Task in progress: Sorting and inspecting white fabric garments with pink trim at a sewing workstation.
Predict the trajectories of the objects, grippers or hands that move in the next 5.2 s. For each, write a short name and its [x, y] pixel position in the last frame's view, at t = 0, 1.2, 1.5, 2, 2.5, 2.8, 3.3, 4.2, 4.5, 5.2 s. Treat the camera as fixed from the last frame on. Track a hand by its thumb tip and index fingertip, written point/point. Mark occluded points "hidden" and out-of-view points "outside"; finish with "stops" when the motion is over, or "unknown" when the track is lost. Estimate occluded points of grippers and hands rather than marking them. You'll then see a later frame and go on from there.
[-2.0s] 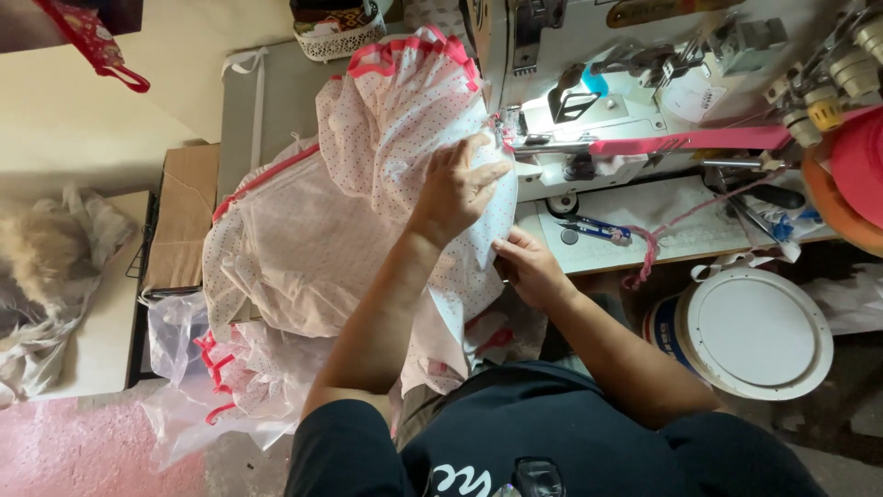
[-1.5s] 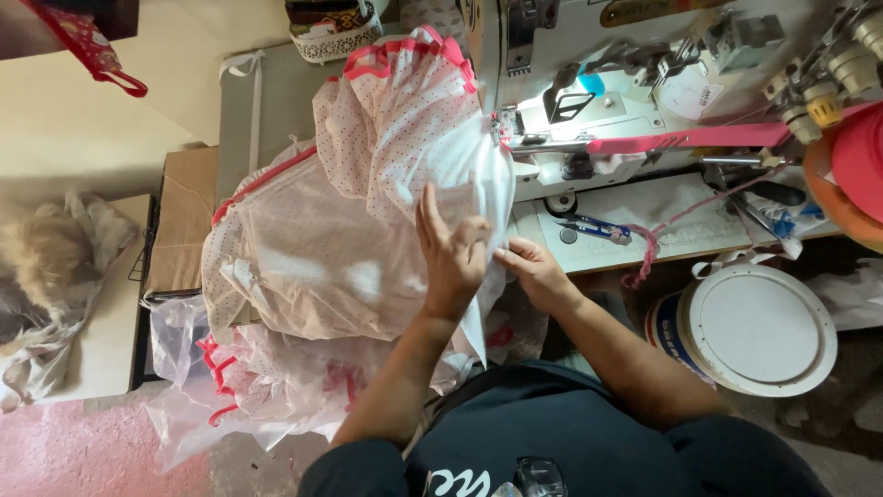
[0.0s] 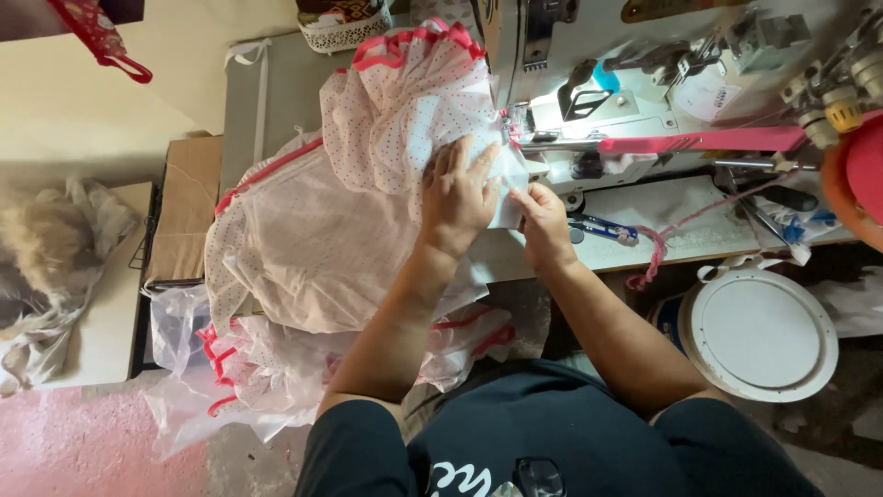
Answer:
white dotted fabric with pink trim: [421, 124] [395, 55] stops
white dotted fabric piece: hidden [367, 253] [336, 240] [409, 339] [461, 281] [450, 271] [458, 263] [459, 256] [478, 233] [454, 210]
left hand: [496, 177]/[494, 146] [430, 291]/[425, 287] [405, 276]/[400, 264] [277, 415]/[318, 360] [494, 191]/[506, 168] [505, 193]/[508, 159] [516, 183]/[514, 150] [496, 183]/[511, 158] [466, 249]/[479, 237] [497, 186]/[501, 162]
right hand: [513, 188]/[513, 199] [516, 224]/[511, 233] [420, 273]/[403, 253] [526, 295]/[494, 302] [532, 151]/[518, 173] [501, 205]/[499, 209] [509, 208]/[501, 210] [504, 230]/[501, 235] [515, 201]/[514, 212] [500, 184]/[502, 192]

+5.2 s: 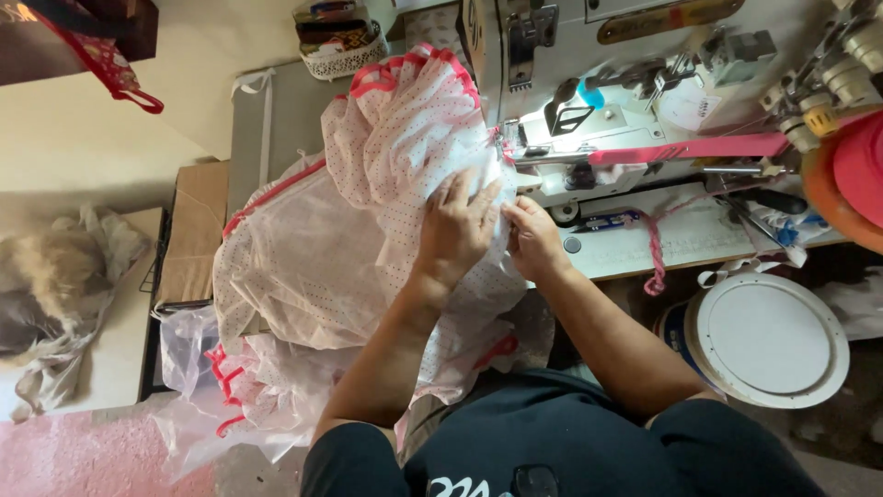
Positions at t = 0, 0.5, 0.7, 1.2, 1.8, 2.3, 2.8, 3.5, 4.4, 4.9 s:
white dotted fabric piece: [455, 228] [464, 236] [464, 230] [444, 209] [432, 206] [440, 195] [449, 196] [467, 210] [445, 154] [430, 138]
left hand: [495, 204]/[499, 181] [485, 179]/[486, 155] [481, 164]/[477, 137] [497, 203]/[495, 183] [506, 200]/[506, 167] [501, 195]/[509, 181] [491, 226]/[515, 197] [465, 294]/[488, 267] [497, 194]/[507, 179] [503, 196]/[522, 178]
right hand: [498, 201]/[501, 209] [510, 209]/[510, 223] [501, 220]/[507, 236] [498, 215]/[492, 221] [499, 232]/[493, 232] [496, 224]/[489, 222] [505, 218]/[496, 219] [518, 227]/[517, 232] [513, 198]/[515, 204] [515, 210]/[512, 219]

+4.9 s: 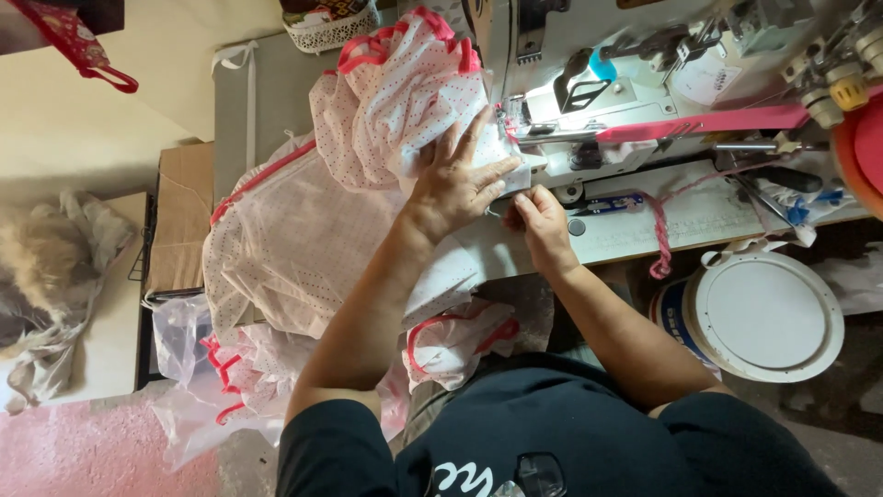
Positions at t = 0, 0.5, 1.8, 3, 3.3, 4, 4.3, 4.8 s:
white dotted fabric piece: [428, 124] [409, 124] [397, 162] [386, 131] [388, 103] stops
white dotted fabric piece: hidden hidden [356, 257] [559, 297] [515, 243] [456, 254] [455, 250] [463, 245]
left hand: [504, 182]/[523, 163] [495, 161]/[509, 148] [293, 308]/[296, 287] [400, 161]/[401, 104] [409, 244]/[407, 206] [496, 201]/[504, 162] [506, 196]/[509, 157] [507, 188]/[511, 155]
right hand: [516, 195]/[512, 205] [514, 209]/[509, 221] [435, 254]/[416, 257] [563, 235]/[557, 241] [590, 136]/[580, 131] [512, 204]/[520, 189] [498, 230]/[496, 226] [504, 208]/[498, 201]

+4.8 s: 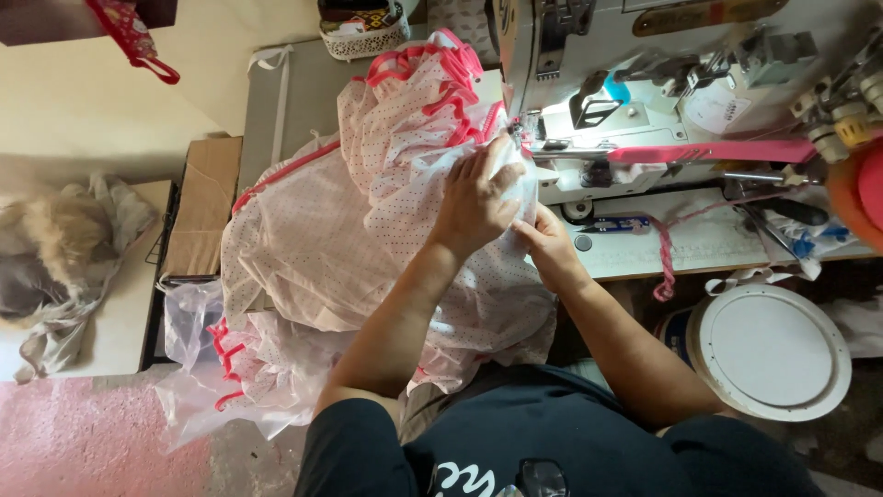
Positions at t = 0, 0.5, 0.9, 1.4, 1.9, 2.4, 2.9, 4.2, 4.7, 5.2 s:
white dotted fabric piece: [469, 248] [465, 230] [486, 215] [482, 214] [471, 189] [470, 203] [488, 217] [455, 201] [468, 199] [476, 193]
left hand: [516, 197]/[523, 165] [519, 201]/[535, 183] [472, 267]/[486, 261] [458, 146]/[452, 128] [511, 183]/[513, 154] [508, 150]/[498, 120] [459, 233]/[441, 207] [514, 209]/[524, 174] [517, 191]/[525, 170] [506, 196]/[517, 187]
right hand: [512, 216]/[506, 209] [517, 241]/[519, 237] [534, 207]/[533, 220] [523, 206]/[521, 204] [522, 200]/[519, 205] [515, 207]/[491, 231] [522, 190]/[524, 170] [509, 214]/[504, 210] [515, 219]/[516, 218] [513, 228]/[515, 237]

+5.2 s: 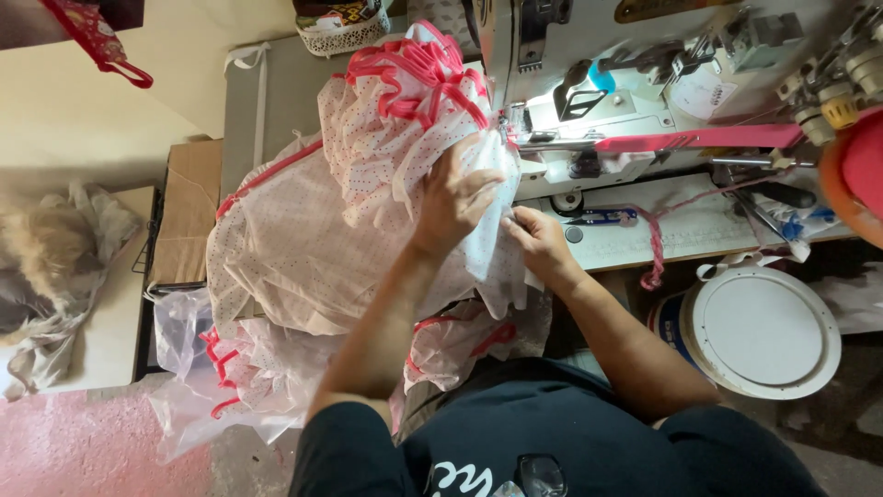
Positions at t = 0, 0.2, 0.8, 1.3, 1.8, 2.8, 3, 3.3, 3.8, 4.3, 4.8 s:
white dotted fabric piece: [462, 186] [470, 185] [472, 165] [453, 153] [438, 146] [412, 138] [410, 128] [422, 123] [374, 128] [360, 146] [360, 146]
left hand: [493, 188]/[503, 179] [461, 183]/[465, 156] [474, 121]/[479, 85] [390, 102]/[414, 107] [500, 183]/[510, 160] [508, 194]/[517, 174] [506, 181]/[516, 159] [391, 140]/[371, 84] [291, 131]/[279, 73] [436, 282]/[435, 281] [323, 258]/[328, 253]
right hand: [501, 221]/[504, 230] [512, 201]/[506, 212] [516, 188]/[510, 188] [517, 186]/[510, 183] [497, 213]/[495, 204] [519, 205]/[512, 214] [512, 219]/[506, 227] [505, 227]/[502, 232] [498, 236]/[498, 240] [485, 262]/[466, 244] [417, 191]/[414, 213]

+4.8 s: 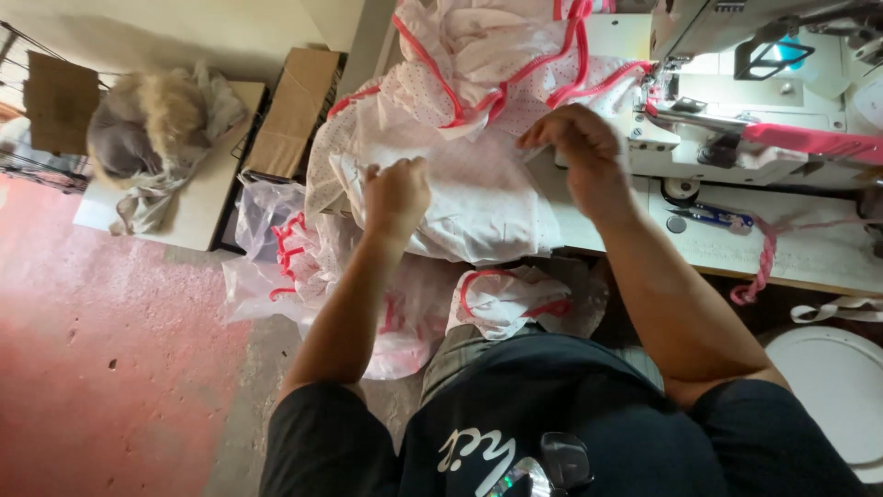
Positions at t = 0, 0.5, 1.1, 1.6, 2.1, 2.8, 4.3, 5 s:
white dotted fabric piece: [469, 179] [455, 184] [482, 222] [572, 290] [575, 209] [555, 219] [591, 171] [571, 128]
left hand: [418, 180]/[423, 178] [509, 228]/[512, 224] [410, 208]/[421, 183] [423, 303]/[445, 295] [611, 155]/[632, 123] [634, 167]/[635, 133] [550, 206]/[568, 200] [621, 149]/[632, 118]
right hand: [550, 124]/[537, 147] [550, 210]/[537, 180] [594, 202]/[555, 224] [762, 361]/[730, 347] [667, 141]/[643, 167] [594, 203]/[588, 201] [643, 164]/[633, 164] [622, 159]/[623, 163]

